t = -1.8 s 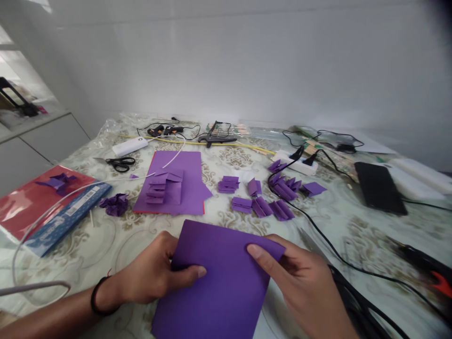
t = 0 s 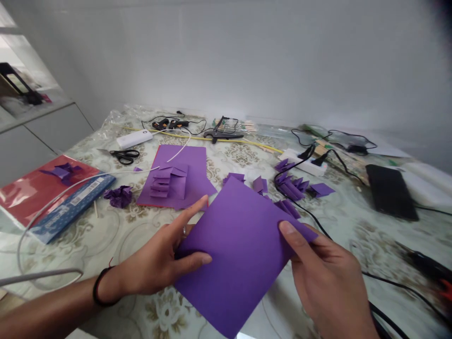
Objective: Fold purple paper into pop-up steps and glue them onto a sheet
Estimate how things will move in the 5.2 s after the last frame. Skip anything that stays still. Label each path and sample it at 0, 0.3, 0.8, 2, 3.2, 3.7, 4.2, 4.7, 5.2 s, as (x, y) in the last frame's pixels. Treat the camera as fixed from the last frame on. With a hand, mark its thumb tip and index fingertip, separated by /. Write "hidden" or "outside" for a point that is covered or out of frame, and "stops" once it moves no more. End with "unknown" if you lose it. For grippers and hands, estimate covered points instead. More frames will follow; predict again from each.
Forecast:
purple paper sheet: (237, 252) (239, 248) (230, 253) (226, 254) (219, 244) (214, 243) (210, 238) (220, 280) (209, 318)
left hand: (211, 257)/(205, 199) (206, 250)/(208, 201) (202, 241)/(200, 193) (195, 233)/(193, 192) unknown
right hand: (277, 223)/(273, 216) (281, 219)/(275, 215) (268, 223)/(258, 221) (280, 222)/(272, 250) (259, 231)/(256, 259) (246, 236)/(244, 264) (239, 237)/(243, 264) (238, 248)/(253, 270) (224, 271)/(226, 289)

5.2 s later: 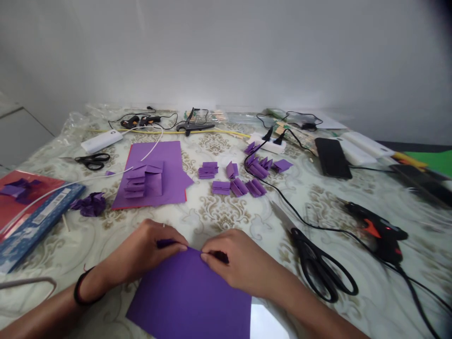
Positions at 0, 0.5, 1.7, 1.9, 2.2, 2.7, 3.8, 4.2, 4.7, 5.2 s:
purple paper sheet: (192, 299) (193, 294) (193, 297) (181, 278) (175, 252) (188, 283) (198, 285) (203, 285) (184, 276) (186, 233)
left hand: (185, 245)/(189, 249) (181, 241)/(182, 249) (180, 247)/(185, 253) (164, 228)/(166, 233) (158, 213)/(158, 218) (177, 227)/(184, 228) (166, 233)/(171, 242) (166, 228)/(172, 217) (168, 235)/(172, 244) (162, 214)/(158, 226)
right hand: (203, 255)/(207, 270) (205, 249)/(204, 258) (210, 253)/(209, 260) (226, 243)/(223, 249) (241, 215)/(237, 218) (206, 239)/(203, 247) (212, 240)/(208, 248) (213, 237)/(211, 244) (223, 229)/(223, 238) (223, 211)/(231, 214)

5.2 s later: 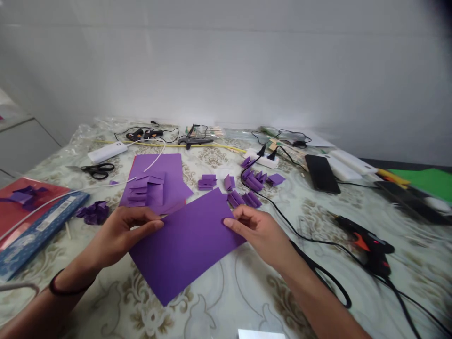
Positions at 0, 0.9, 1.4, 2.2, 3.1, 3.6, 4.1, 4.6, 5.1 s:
purple paper sheet: (187, 241) (178, 256) (200, 240) (190, 264) (184, 264) (196, 284) (200, 290) (199, 295) (200, 290)
left hand: (165, 222)/(160, 233) (168, 219)/(170, 219) (161, 230)/(164, 224) unknown
right hand: (221, 221)/(229, 225) (231, 232)/(228, 223) (234, 219)/(224, 214) (223, 224)/(242, 237) (233, 232)/(220, 228) (253, 235)/(236, 248) (243, 242)/(236, 236) (245, 248)/(236, 237) (250, 247)/(243, 230)

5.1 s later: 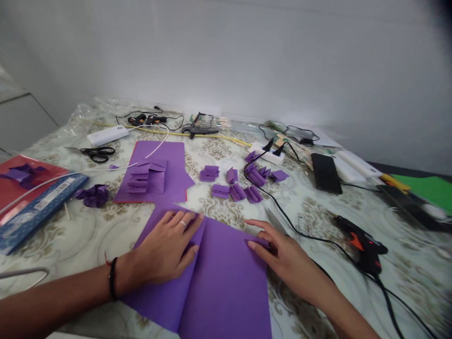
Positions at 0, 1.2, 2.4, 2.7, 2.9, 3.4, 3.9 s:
purple paper sheet: (196, 275) (196, 257) (195, 252) (196, 254) (197, 255) (198, 252) (200, 251)
left hand: (194, 244)/(203, 219) (189, 239)/(201, 216) (186, 244)/(200, 221) (185, 243)/(200, 221) (184, 243)/(200, 220) (178, 255)/(198, 231) (177, 255)/(197, 230)
right hand: (248, 239)/(242, 222) (250, 249)/(251, 221) (247, 258)/(241, 235) (248, 260)/(240, 239) (249, 264)/(241, 242) (244, 275)/(235, 256) (246, 280)/(236, 265)

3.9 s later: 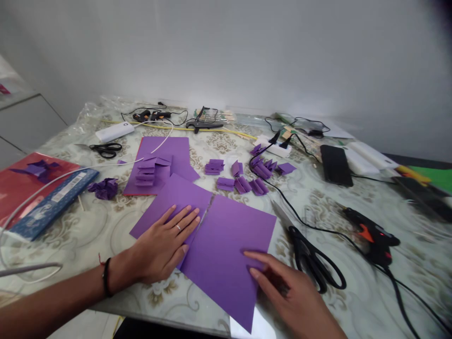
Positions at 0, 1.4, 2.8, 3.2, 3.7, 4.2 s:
purple paper sheet: (206, 241) (205, 241) hidden hidden (252, 292) hidden
purple paper half sheet: hidden hidden (162, 250) (151, 260) (220, 265) (246, 129)
left hand: (184, 245)/(203, 221) (180, 301)/(192, 248) (156, 315)/(172, 299) (135, 304)/(155, 305) outside/(236, 324) unknown
right hand: (251, 268)/(241, 254) (247, 291)/(243, 274) unknown

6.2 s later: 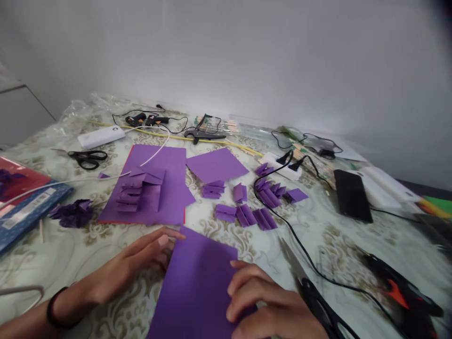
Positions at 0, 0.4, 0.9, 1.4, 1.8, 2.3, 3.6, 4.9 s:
purple paper sheet: (196, 287) (206, 289) (216, 282) (216, 303) (219, 302) (222, 311) (221, 328) (228, 307)
left hand: (167, 242)/(186, 242) (176, 267)/(188, 262) (175, 268)/(181, 264) (180, 298)/(187, 248) (186, 291)/(199, 267) (208, 296)/(218, 273) (202, 300)/(220, 272) (202, 280)/(210, 268)

